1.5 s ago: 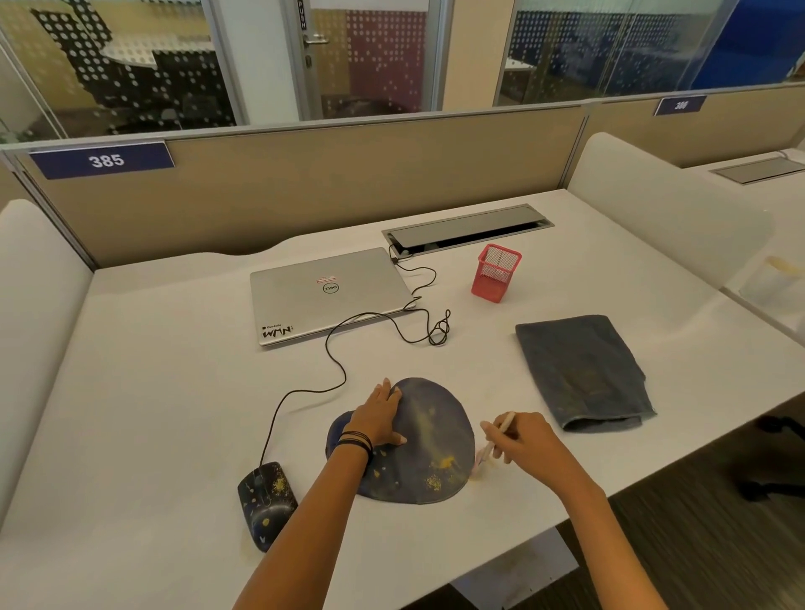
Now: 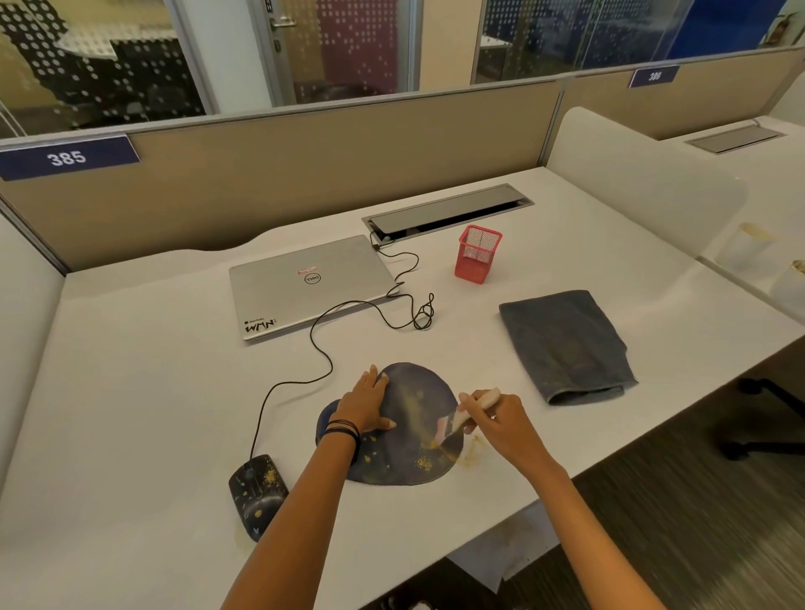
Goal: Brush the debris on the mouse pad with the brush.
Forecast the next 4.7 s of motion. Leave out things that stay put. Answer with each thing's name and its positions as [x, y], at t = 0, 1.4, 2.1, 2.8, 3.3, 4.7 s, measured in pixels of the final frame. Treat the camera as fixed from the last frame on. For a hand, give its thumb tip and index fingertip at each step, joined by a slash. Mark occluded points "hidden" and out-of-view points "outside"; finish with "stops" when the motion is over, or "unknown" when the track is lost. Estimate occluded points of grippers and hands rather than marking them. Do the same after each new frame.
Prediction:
wooden-handled paintbrush with pink bristles: [464, 415] [471, 417] [469, 414] [462, 424] [459, 431] [451, 421]
right hand: [460, 396]/[458, 419] [470, 403]/[464, 422] [464, 399]/[459, 416] [463, 409]/[452, 425] [458, 414]/[451, 429] [453, 407]/[444, 420]

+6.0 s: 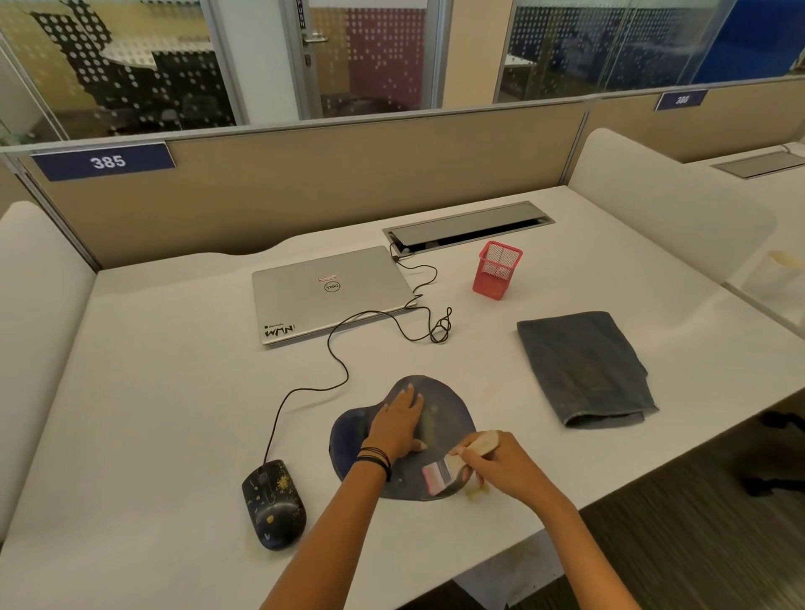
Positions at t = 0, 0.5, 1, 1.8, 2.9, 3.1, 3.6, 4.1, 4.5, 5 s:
wooden-handled paintbrush with pink bristles: [458, 462] [464, 455] [459, 444] [456, 416] [440, 371] [443, 374] [431, 364] [476, 387] [501, 403] [464, 418]
right hand: [458, 446]/[450, 458] [459, 438]/[453, 448] [453, 429]/[449, 444] [452, 399]/[446, 413] [433, 362]/[432, 372] [441, 359]/[445, 377] [425, 352]/[427, 366] [473, 372]/[467, 386] [494, 385]/[489, 402] [455, 408]/[452, 420]

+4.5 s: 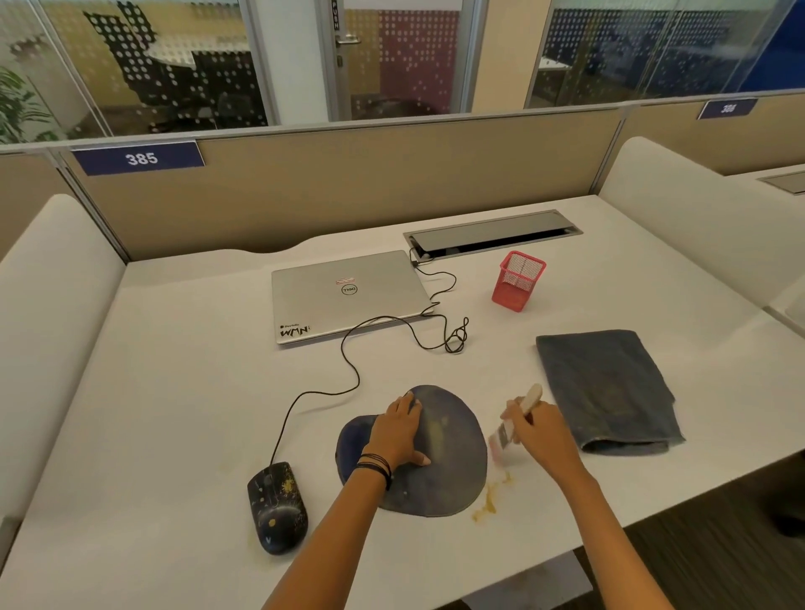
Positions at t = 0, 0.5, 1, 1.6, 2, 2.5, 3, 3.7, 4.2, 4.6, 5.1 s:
wooden-handled paintbrush with pink bristles: [514, 421] [474, 434] [486, 417] [492, 435] [501, 442] [492, 456] [487, 459] [478, 472] [500, 461] [473, 476] [455, 474]
right hand: [507, 402]/[502, 419] [466, 423]/[462, 435] [484, 411]/[474, 414] [489, 430]/[478, 431] [494, 436]/[486, 441] [486, 445]/[476, 448] [481, 457]/[472, 459] [470, 469]/[459, 468] [494, 452]/[500, 476] [469, 462]/[474, 480] [448, 464]/[447, 471]

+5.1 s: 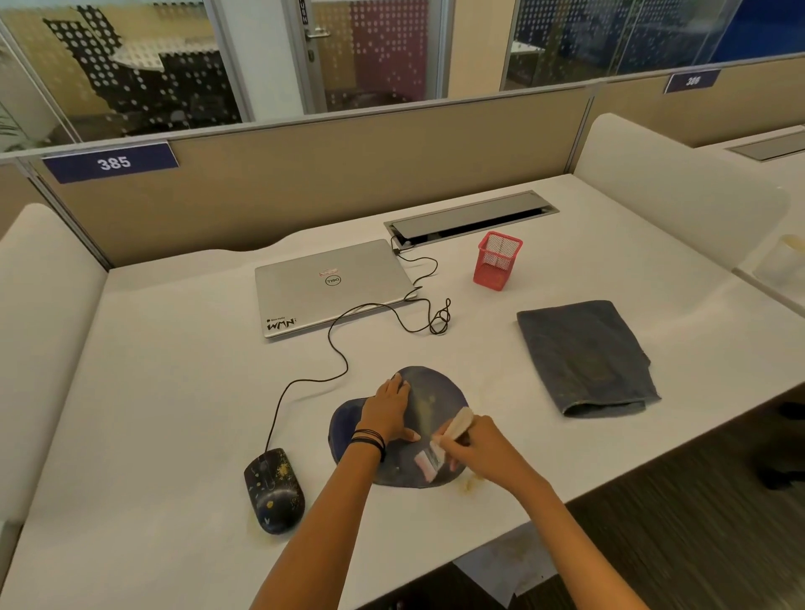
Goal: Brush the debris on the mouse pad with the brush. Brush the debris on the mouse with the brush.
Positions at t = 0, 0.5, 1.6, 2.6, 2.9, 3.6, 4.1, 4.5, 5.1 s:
wooden-handled paintbrush with pink bristles: [443, 445] [458, 438] [469, 397] [500, 398] [463, 420] [503, 392] [470, 390] [442, 397] [373, 393]
left hand: [419, 430]/[408, 376] [418, 431]/[407, 376] [416, 431]/[407, 376] [416, 432]/[407, 378] [416, 431]/[407, 376] [413, 409]/[403, 376] [308, 433]/[290, 403] [306, 506]/[241, 480] [305, 513]/[245, 490]
right hand: [436, 435]/[435, 443] [453, 427]/[447, 431] [468, 393]/[459, 390] [497, 394]/[499, 403] [461, 411]/[456, 412] [500, 383]/[491, 387] [470, 388]/[461, 395] [450, 397]/[442, 399] [370, 391]/[363, 396]

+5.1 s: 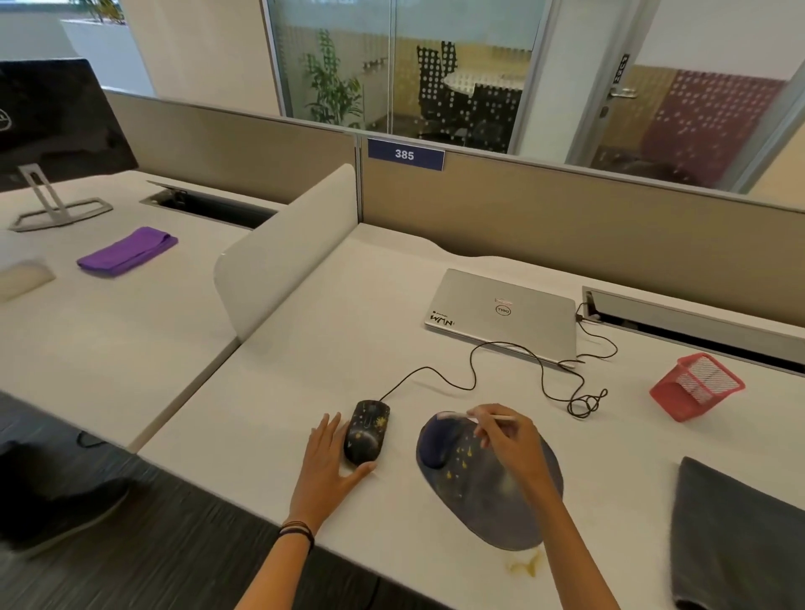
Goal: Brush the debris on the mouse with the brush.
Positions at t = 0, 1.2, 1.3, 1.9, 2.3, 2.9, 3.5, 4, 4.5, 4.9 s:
wooden-handled paintbrush with pink bristles: [478, 416] [412, 401] [416, 404] [418, 410] [425, 408] [416, 416] [408, 413] [417, 414] [411, 414] [405, 418]
right hand: [476, 413]/[468, 413] [420, 397]/[413, 398] [423, 398]/[416, 401] [424, 404]/[416, 409] [431, 401]/[421, 410] [420, 406]/[412, 416] [410, 405]/[405, 411] [420, 404]/[414, 414] [414, 408]/[407, 413] [408, 413]/[401, 421]

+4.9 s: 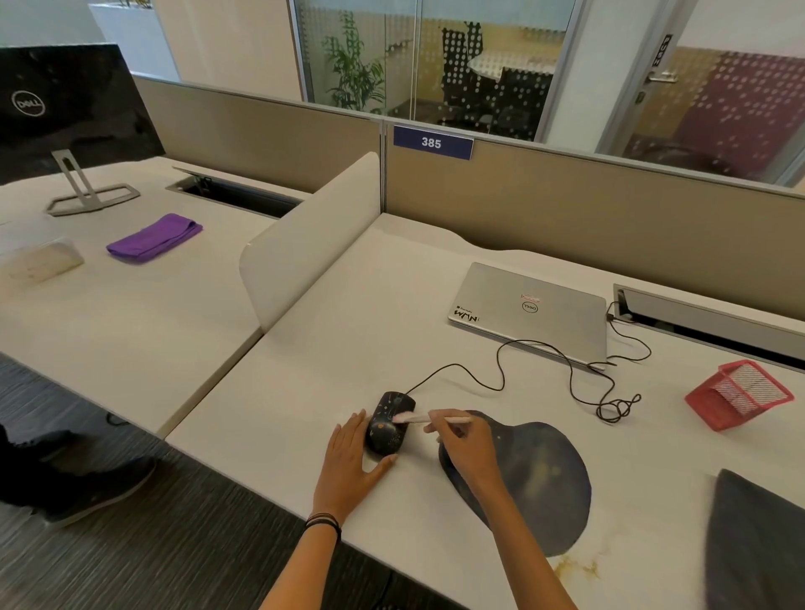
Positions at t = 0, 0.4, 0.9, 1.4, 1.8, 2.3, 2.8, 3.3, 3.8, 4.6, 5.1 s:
wooden-handled paintbrush with pink bristles: [430, 418] [426, 419] [433, 424] [430, 426] [426, 434] [426, 445] [427, 452] [419, 444] [431, 427] [441, 409] [437, 392]
left hand: [395, 455]/[369, 411] [395, 455]/[369, 411] [395, 454]/[369, 411] [394, 454]/[368, 412] [372, 441]/[367, 410] [371, 442]/[367, 410] [370, 441]/[366, 411] [370, 442]/[366, 412] [377, 440]/[366, 411] [385, 446]/[366, 411] [386, 445]/[367, 411]
right hand: [433, 412]/[426, 420] [426, 421]/[419, 424] [432, 419]/[424, 428] [428, 426]/[421, 422] [424, 434]/[418, 433] [426, 443]/[418, 444] [420, 444]/[415, 451] [417, 447]/[411, 440] [433, 421]/[424, 426] [452, 390]/[437, 404] [442, 375]/[432, 388]

